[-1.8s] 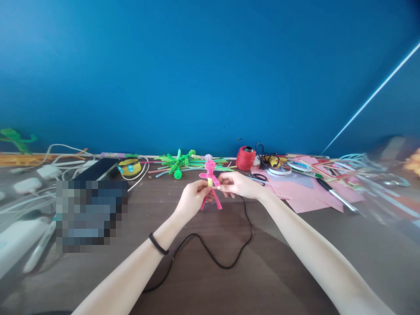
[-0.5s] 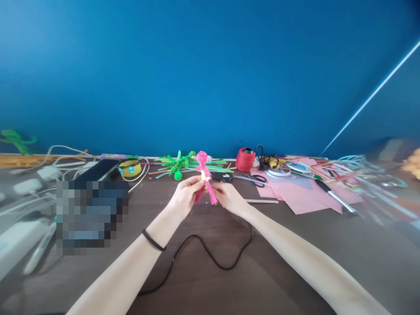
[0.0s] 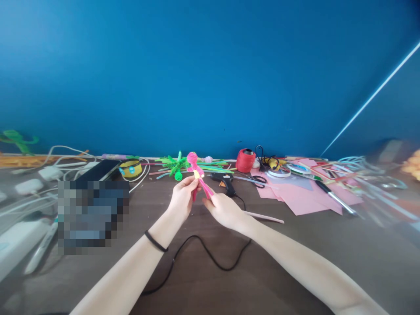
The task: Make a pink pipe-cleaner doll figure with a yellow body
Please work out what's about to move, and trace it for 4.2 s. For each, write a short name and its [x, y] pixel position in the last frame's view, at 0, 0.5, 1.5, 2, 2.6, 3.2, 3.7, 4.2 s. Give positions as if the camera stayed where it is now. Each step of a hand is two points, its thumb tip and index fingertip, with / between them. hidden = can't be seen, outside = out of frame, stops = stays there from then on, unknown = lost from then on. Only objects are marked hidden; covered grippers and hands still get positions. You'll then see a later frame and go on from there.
light pink pipe cleaner: [253, 214] [251, 219] [247, 231] [245, 228] [249, 223] [210, 184] [259, 230] hidden
left hand: [201, 180]/[200, 178] [199, 180]/[201, 176] [201, 183]/[200, 182] [205, 183]/[204, 183] [207, 180]/[206, 178] [208, 183]/[208, 181] [203, 178]/[202, 178] [195, 179]/[197, 181]
right hand: [205, 200]/[201, 189] [208, 206]/[207, 198] [207, 193]/[199, 193] [213, 187]/[212, 187] [215, 182]/[218, 187] [209, 188]/[212, 196] [202, 203]/[198, 205] [200, 207]/[204, 219]

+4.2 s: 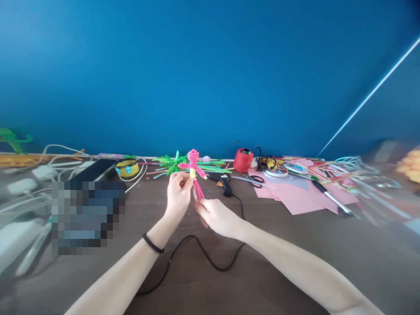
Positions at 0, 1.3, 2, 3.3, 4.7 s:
pink pipe-cleaner doll with yellow body: [193, 173] [194, 177] [204, 182] [192, 172] [199, 177]
light pink pipe cleaner: hidden [234, 193] [246, 201] hidden [250, 242]
left hand: [192, 179]/[194, 181] [198, 182]/[197, 183] [208, 187]/[207, 190] [196, 178]/[195, 177] [200, 184]/[201, 186]
right hand: [196, 207]/[201, 219] [205, 192]/[200, 187] [209, 185]/[209, 189] [196, 211]/[194, 195] [206, 211]/[195, 204]

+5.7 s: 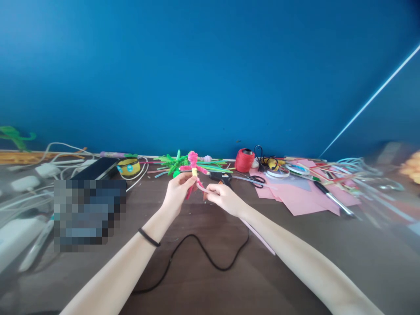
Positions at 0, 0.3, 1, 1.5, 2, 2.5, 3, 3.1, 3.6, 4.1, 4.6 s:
pink pipe-cleaner doll with yellow body: [194, 172] [197, 176] stops
light pink pipe cleaner: [248, 226] [203, 190] [203, 190] [205, 186] [221, 209] [240, 237] [233, 221] [235, 220] [202, 193] [241, 224] [242, 223]
left hand: [198, 177]/[197, 177] [200, 180]/[200, 180] [202, 185]/[201, 181] [205, 184]/[203, 181] [201, 180]/[199, 179] [198, 182]/[197, 181] [200, 183]/[198, 183] [199, 183]/[197, 183] [201, 186]/[200, 185] [201, 183]/[199, 182] [204, 182]/[203, 180]
right hand: [207, 197]/[209, 201] [203, 196]/[207, 202] [206, 191]/[205, 195] [210, 183]/[209, 190] [205, 194]/[204, 203] [196, 205]/[195, 207] [208, 184]/[202, 191] [207, 188]/[200, 194] [200, 196]/[204, 205] [206, 189]/[202, 192] [208, 187]/[209, 189]

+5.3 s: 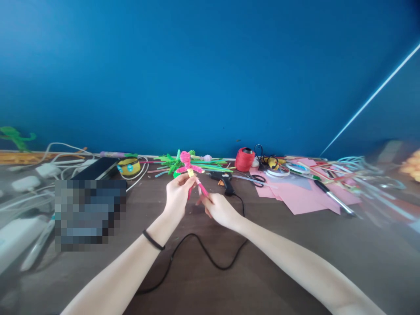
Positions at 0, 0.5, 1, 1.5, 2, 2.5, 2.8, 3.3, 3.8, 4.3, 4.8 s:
light pink pipe cleaner: [199, 187] [233, 224] [235, 213] [202, 191] [241, 227] [234, 219] [236, 228] [234, 227] [232, 215] [231, 229] [232, 229]
right hand: [200, 197]/[197, 208] [201, 195]/[198, 202] [210, 186]/[207, 193] [196, 204]/[201, 210] [201, 194]/[200, 203] [207, 184]/[207, 196] [200, 193]/[200, 208] [196, 203]/[198, 210] [210, 184]/[208, 192] [199, 194]/[200, 209] [197, 202]/[196, 211]

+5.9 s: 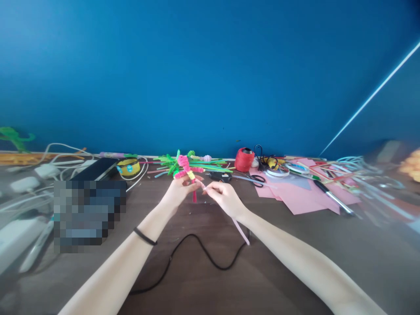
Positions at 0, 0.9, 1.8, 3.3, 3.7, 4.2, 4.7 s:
light pink pipe cleaner: [234, 221] [234, 214] [202, 187] [205, 187] [205, 186] [204, 187] [205, 191]
right hand: [208, 191]/[204, 196] [209, 185]/[212, 193] [206, 193]/[202, 200] [210, 187]/[204, 193] [209, 184]/[205, 195] [201, 200]/[205, 207] [207, 192]/[205, 192]

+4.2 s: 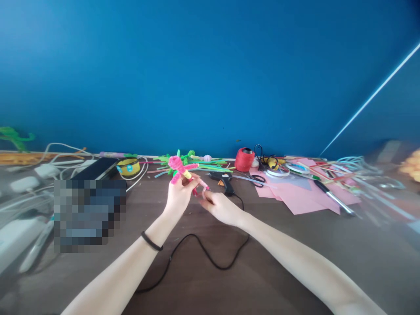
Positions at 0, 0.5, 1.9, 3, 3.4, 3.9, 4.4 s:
right hand: [202, 200]/[205, 207] [207, 192]/[205, 192] [204, 199]/[212, 207] [206, 191]/[208, 203] [204, 200]/[203, 205] [213, 184]/[209, 188] [205, 195]/[203, 200]

